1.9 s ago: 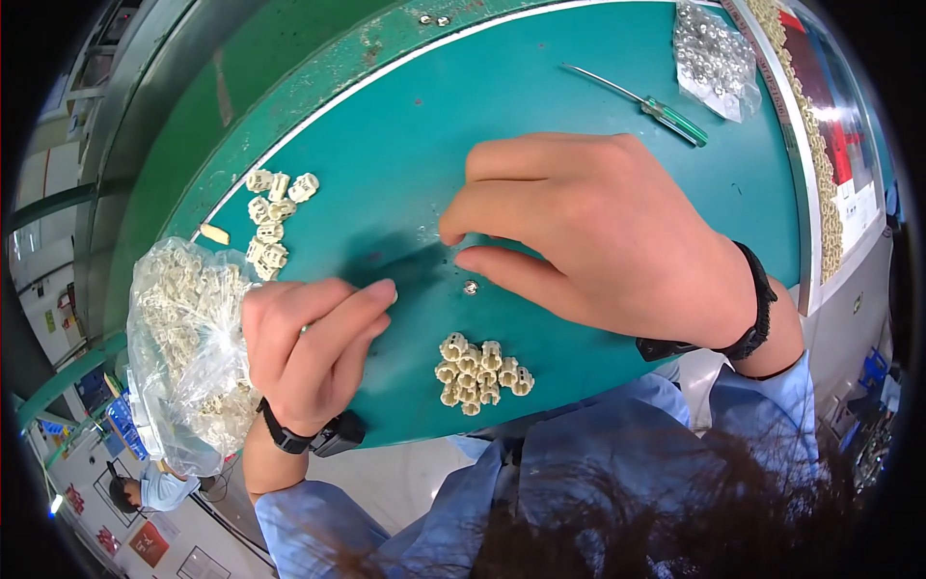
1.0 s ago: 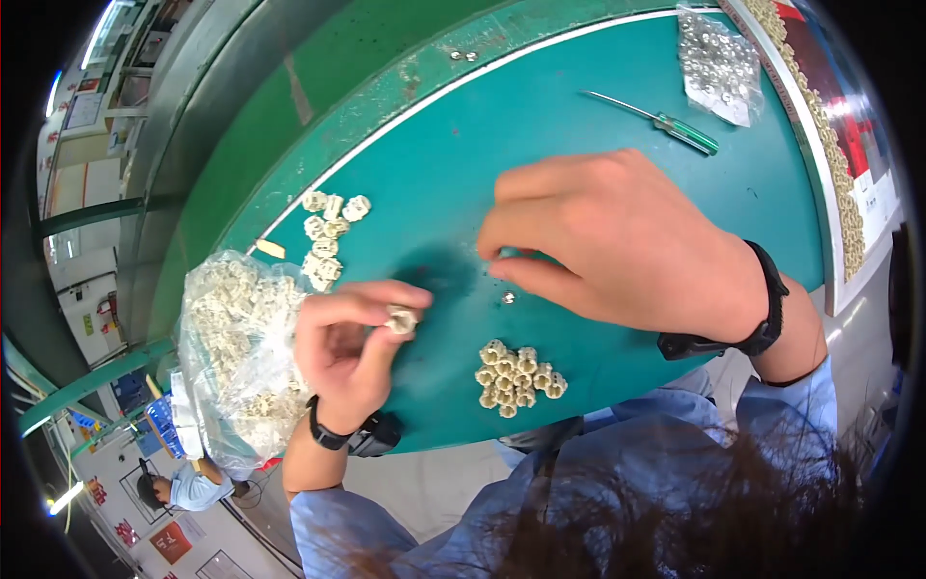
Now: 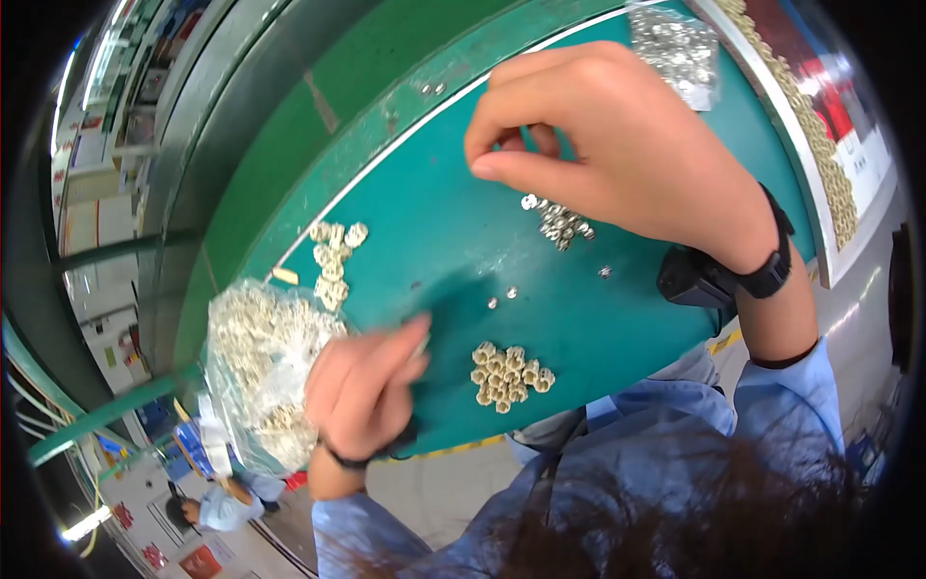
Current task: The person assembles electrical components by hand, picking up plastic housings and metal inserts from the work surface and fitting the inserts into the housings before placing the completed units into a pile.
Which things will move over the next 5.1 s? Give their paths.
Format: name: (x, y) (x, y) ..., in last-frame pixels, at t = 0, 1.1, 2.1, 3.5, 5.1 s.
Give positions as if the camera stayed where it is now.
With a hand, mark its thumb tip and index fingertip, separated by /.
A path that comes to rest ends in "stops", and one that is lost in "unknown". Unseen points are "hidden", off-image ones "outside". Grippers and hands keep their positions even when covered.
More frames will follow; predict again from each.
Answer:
green-handled screwdriver: hidden (538, 97) (469, 322) (434, 304) (466, 320)
cream plastic housing: hidden (421, 295) (378, 306) hidden hidden
left hand: (421, 289)/(430, 268) (416, 291)/(426, 284) (355, 313)/(399, 294) (360, 329)/(350, 291) (388, 334)/(389, 265)
right hand: (497, 156)/(490, 146) (561, 115)/(539, 99) (445, 337)/(445, 326) (391, 339)/(435, 316) (432, 350)/(442, 343)

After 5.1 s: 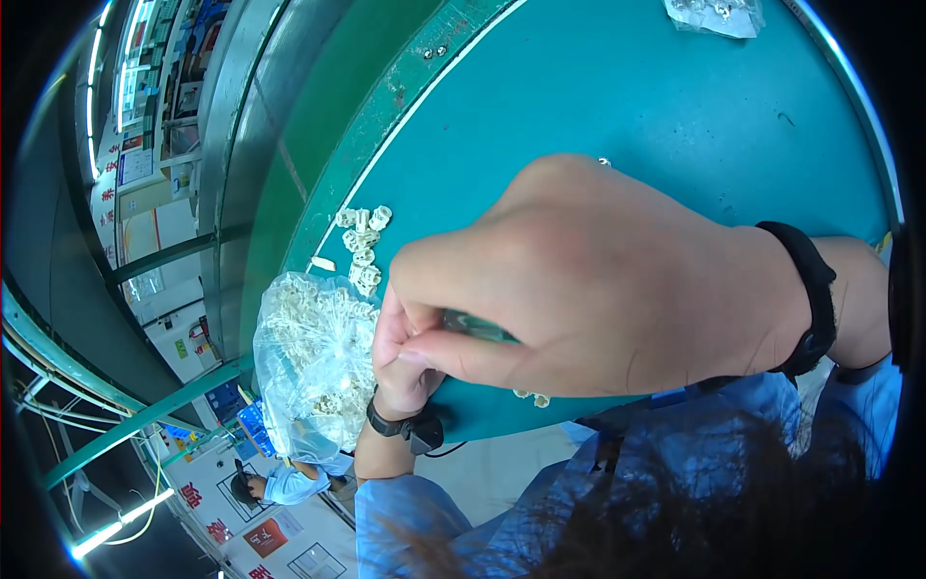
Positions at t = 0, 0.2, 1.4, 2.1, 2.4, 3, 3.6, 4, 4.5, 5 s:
green-handled screwdriver: (466, 324) hidden hidden hidden hidden hidden hidden (517, 134) (661, 61) (580, 82)
cream plastic housing: hidden hidden hidden hidden hidden hidden hidden (442, 292) (491, 292) (508, 279)
left hand: (414, 329)/(423, 252) (425, 338)/(433, 281) (441, 350)/(436, 284) (431, 329)/(437, 301) (426, 323)/(434, 295) (443, 323)/(427, 305) (431, 331)/(423, 308) (434, 309)/(418, 281) (488, 306)/(482, 284) (508, 294)/(500, 273)
right hand: (431, 357)/(446, 348) (435, 365)/(437, 351) (444, 391)/(477, 348) (443, 410)/(471, 341) (436, 401)/(467, 339) (439, 390)/(488, 347) (429, 379)/(451, 354) (730, 206)/(723, 195) (721, 123)/(686, 85) (558, 206)/(542, 187)

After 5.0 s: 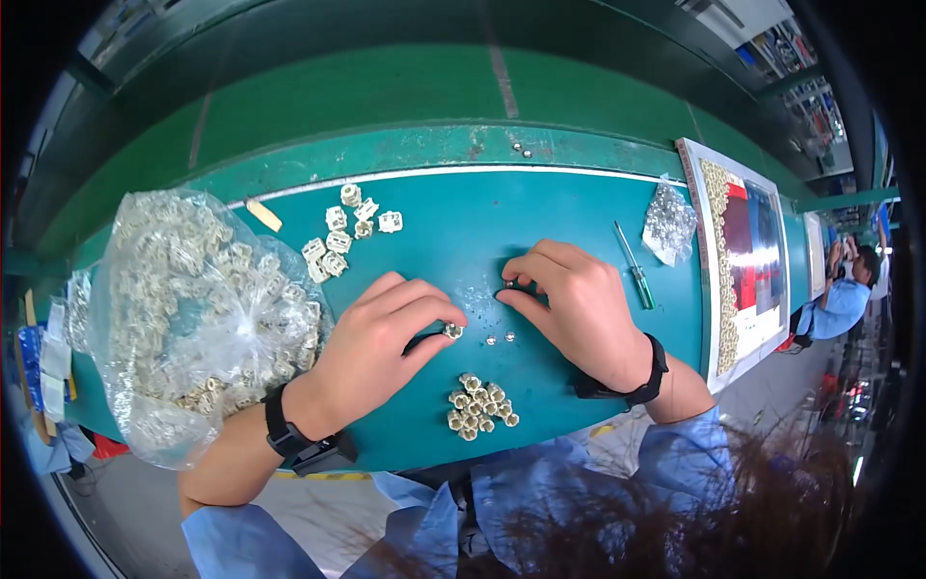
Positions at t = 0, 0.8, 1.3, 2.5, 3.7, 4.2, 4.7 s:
small round metal insert: (509, 284) (504, 291) (509, 285) (506, 287) (458, 339) (461, 342) hidden
right hand: (511, 296)/(513, 279) (519, 298)/(512, 283) (521, 293)/(519, 279) (524, 295)/(513, 280) (482, 349)/(472, 334) stops

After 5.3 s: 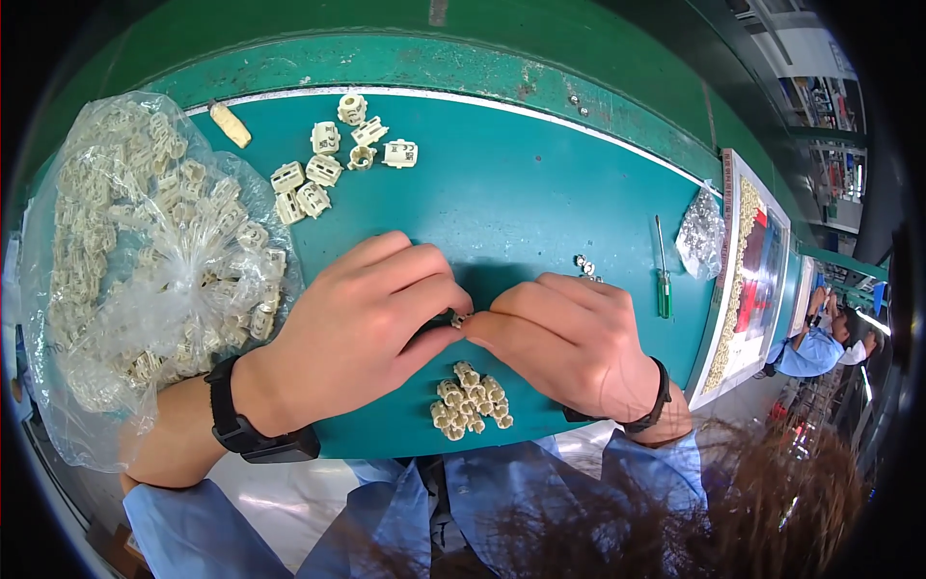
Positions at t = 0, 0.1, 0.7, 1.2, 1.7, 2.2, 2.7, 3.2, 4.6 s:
cream plastic housing: (457, 320) (459, 321) (437, 313) (446, 276) (439, 300) (438, 307) (461, 323) stops
small round metal insert: hidden hidden hidden hidden (501, 288) (501, 288) (501, 288) (500, 293) (462, 325)
left hand: (438, 335)/(451, 314) (440, 333)/(454, 312) (397, 319)/(420, 293) (358, 282)/(406, 248) (376, 299)/(405, 268) (396, 309)/(431, 285) (432, 330)/(456, 306) (438, 340)/(461, 313) (444, 343)/(459, 313)
right hand: (488, 340)/(475, 325) (490, 335)/(482, 320) (537, 260)/(547, 258) (529, 267)/(534, 270) (515, 258)/(525, 260) (476, 291)/(483, 276) (496, 303)/(499, 284) (508, 307)/(507, 284) (486, 343)/(479, 319)

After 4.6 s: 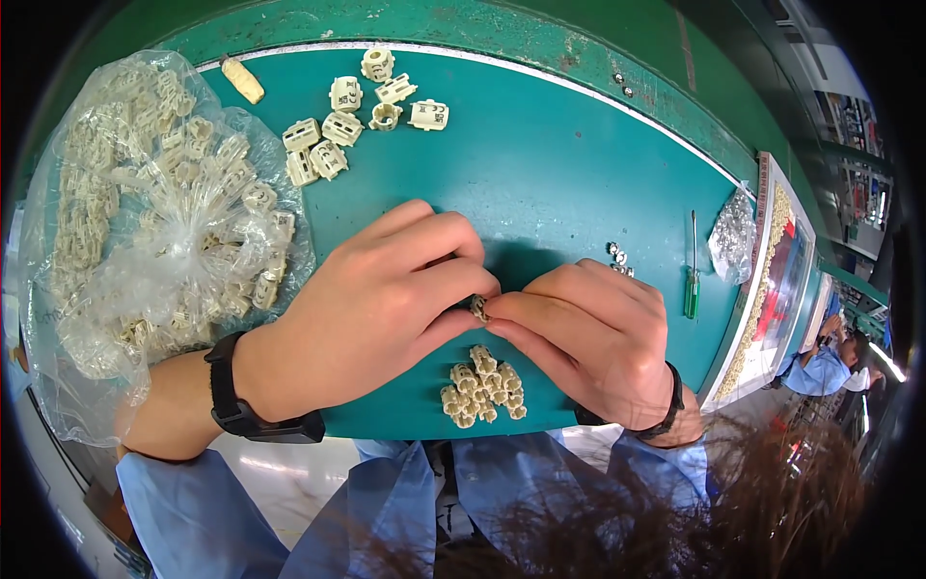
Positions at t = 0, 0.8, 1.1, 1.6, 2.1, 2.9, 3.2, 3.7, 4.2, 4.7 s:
cream plastic housing: (479, 307) (480, 309) (484, 309) (476, 346) (474, 359) stops
cream plastic housing: (328, 159) (328, 159) (328, 159) (328, 159) (330, 159) (482, 302) (484, 309) (483, 311) (483, 321) (483, 347)
small round metal insert: hidden hidden hidden hidden (513, 315) (494, 310) hidden hidden hidden hidden
left hand: (461, 325)/(481, 296) (460, 326)/(482, 297) (461, 325)/(483, 299) (431, 349)/(469, 337) (310, 208)/(331, 164) (455, 312)/(478, 292) (459, 319)/(476, 299) (459, 320)/(480, 302) (451, 324)/(482, 301) (389, 196)/(437, 148)
right hand: (505, 328)/(501, 304) (509, 333)/(497, 308) (513, 332)/(504, 306) (526, 332)/(526, 310) (523, 324)/(526, 311) (506, 327)/(511, 310) (503, 328)/(504, 308) (508, 332)/(508, 308) (569, 316)/(572, 287) (544, 321)/(548, 306)

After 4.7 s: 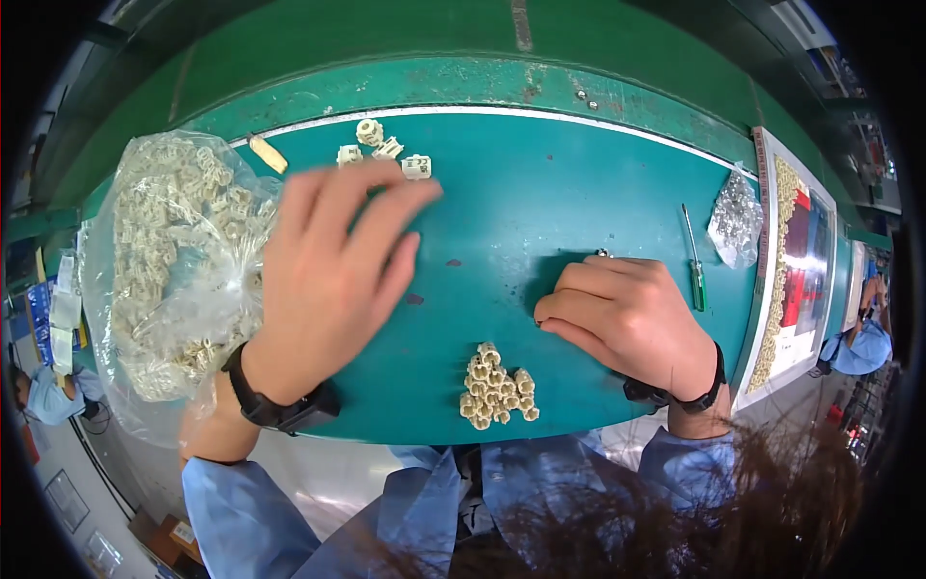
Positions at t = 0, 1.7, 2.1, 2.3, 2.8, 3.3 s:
cream plastic housing: (417, 168) (494, 322) (493, 321) (493, 321) (493, 322) (487, 327)
small round metal insert: (538, 323) (499, 326) (497, 325) (497, 324) hidden hidden
left hand: (393, 236)/(422, 193) (487, 335)/(494, 312) (485, 333)/(493, 314) (485, 333)/(493, 314) (486, 334)/(494, 314) (473, 339)/(489, 316)
right hand: (548, 329)/(548, 314) (518, 338)/(512, 320) (519, 338)/(512, 316) (518, 339)/(511, 316) (518, 337)/(513, 316) (525, 330)/(524, 313)

